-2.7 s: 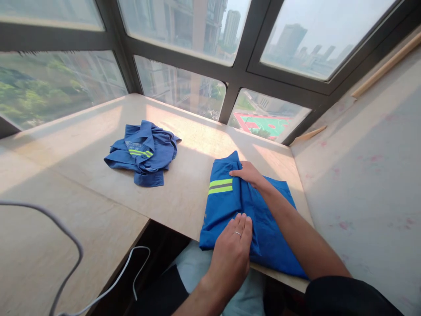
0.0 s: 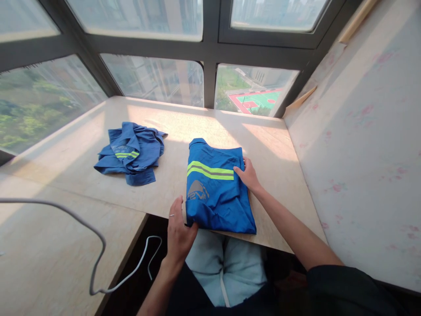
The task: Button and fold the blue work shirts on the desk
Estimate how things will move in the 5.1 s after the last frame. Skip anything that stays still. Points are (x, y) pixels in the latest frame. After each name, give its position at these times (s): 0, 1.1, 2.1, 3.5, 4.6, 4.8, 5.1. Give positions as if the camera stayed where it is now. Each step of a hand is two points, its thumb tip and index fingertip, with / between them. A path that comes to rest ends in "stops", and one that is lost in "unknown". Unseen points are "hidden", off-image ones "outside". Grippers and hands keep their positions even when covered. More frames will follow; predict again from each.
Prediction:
left hand: (192, 217)/(181, 196) (170, 226)/(173, 225) (173, 223)/(179, 211) (178, 233)/(168, 217) (196, 210)/(197, 193) (202, 205)/(199, 187) (203, 205)/(199, 187)
right hand: (234, 167)/(239, 157) (235, 168)/(240, 158) (185, 160)/(182, 157) (187, 159)/(184, 156) (196, 177)/(195, 159) (204, 219)/(203, 195) (215, 234)/(217, 203)

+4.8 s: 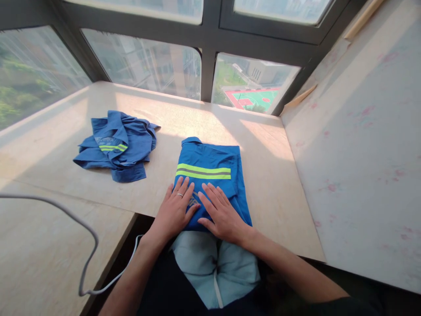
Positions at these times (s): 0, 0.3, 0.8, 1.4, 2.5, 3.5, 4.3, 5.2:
bright blue CEVA work shirt: (212, 186) (212, 186) (212, 186) (212, 186) (212, 186) (215, 187) (242, 187) (275, 182)
left hand: (197, 204)/(195, 185) (198, 204)/(194, 184) (198, 185)/(191, 177) (205, 162)/(197, 149) (205, 161)/(198, 148) (209, 186)/(208, 168) (229, 178)/(227, 165) (261, 173)/(254, 158)
right hand: (200, 219)/(198, 193) (210, 234)/(213, 202) (222, 236)/(221, 208) (204, 167)/(211, 153) (226, 178)/(231, 162) (200, 214)/(205, 189) (237, 215)/(240, 190) (288, 196)/(284, 185)

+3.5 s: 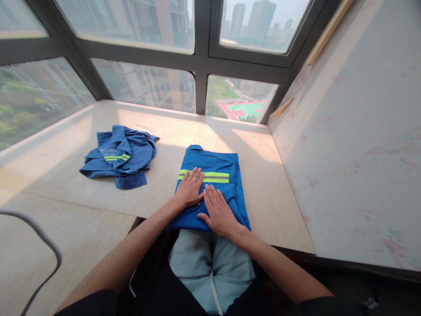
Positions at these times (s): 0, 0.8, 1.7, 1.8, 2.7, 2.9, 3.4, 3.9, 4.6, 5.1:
bright blue CEVA work shirt: (210, 188) (234, 187) (263, 182) stops
dark blue button-up work shirt: (121, 155) (121, 155) (121, 155) (121, 155) (121, 155) (121, 155) (122, 159) (144, 175) (186, 183) (204, 187)
left hand: (205, 190)/(204, 174) (224, 181)/(222, 170) (253, 176)/(246, 163) (254, 176)/(246, 163) (197, 176)/(201, 170) (157, 164)/(164, 155) (113, 165)/(118, 167) (198, 185)/(200, 171) (178, 200)/(186, 197) (199, 193)/(195, 168)
right hand: (198, 215)/(202, 192) (233, 216)/(235, 192) (278, 195)/(274, 186) (278, 195)/(274, 185) (254, 189)/(250, 188) (217, 184)/(214, 184) (184, 184)/(184, 181) (182, 170)/(188, 154) (235, 137)/(233, 147) (257, 152)/(257, 154)

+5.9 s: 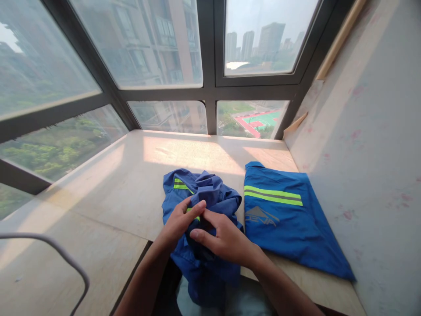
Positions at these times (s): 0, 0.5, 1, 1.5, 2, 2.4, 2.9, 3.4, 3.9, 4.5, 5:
dark blue button-up work shirt: (204, 219) (175, 222) (153, 224) (94, 111) (93, 205) (145, 210) (200, 220) (201, 215) (190, 216) stops
right hand: (191, 234)/(184, 214) (210, 180)/(208, 165) (208, 164)/(202, 166) unknown

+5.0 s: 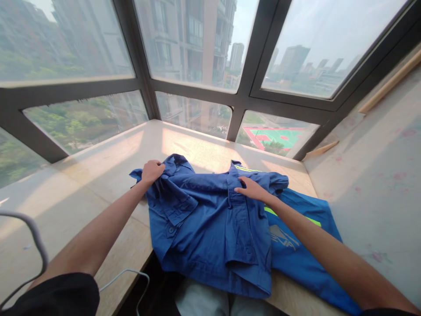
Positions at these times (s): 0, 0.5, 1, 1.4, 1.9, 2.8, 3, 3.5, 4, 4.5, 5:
dark blue button-up work shirt: (209, 219) (212, 226) (213, 223) (213, 221) (213, 216) (213, 211) (213, 211) (212, 211) (211, 215) (211, 214) (209, 221)
left hand: (164, 166)/(164, 168) (215, 195)/(209, 198) (210, 169)/(206, 167) (202, 157)/(202, 156) (202, 177)/(194, 164) (188, 231)/(186, 218) (188, 224)/(187, 213) (184, 217)/(185, 216) (191, 233)/(190, 238) (183, 236)/(181, 229) (171, 251)/(171, 235)
right hand: (236, 190)/(235, 179) (240, 209)/(231, 202) (234, 172)/(231, 160) (241, 161)/(238, 157) (242, 171)/(238, 159) (241, 220)/(243, 204) (242, 235)/(243, 216) (240, 236)/(242, 219) (238, 235)/(241, 219) (219, 237)/(221, 218) (218, 244)/(219, 237)

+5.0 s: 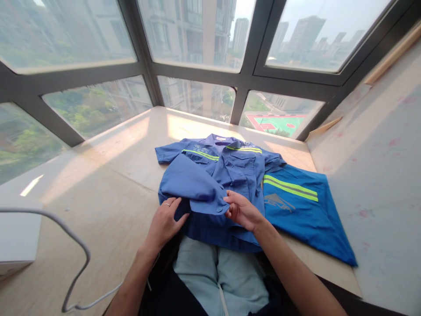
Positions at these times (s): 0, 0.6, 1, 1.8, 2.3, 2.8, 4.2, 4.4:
dark blue button-up work shirt: (214, 189) (218, 188) (214, 189) (213, 179) (214, 174) stops
left hand: (183, 212)/(182, 200) (175, 206)/(179, 200) (171, 198)/(173, 188) (215, 167)/(210, 159) (212, 177)/(210, 171) (202, 212)/(207, 201) (211, 222)/(206, 231) (214, 222)/(209, 233)
right hand: (223, 200)/(223, 197) (238, 191)/(239, 193) (242, 175)/(241, 170) (231, 155)/(234, 150) (239, 176)/(240, 165) (245, 195)/(246, 184) (228, 199)/(227, 192) (232, 201)/(229, 196)

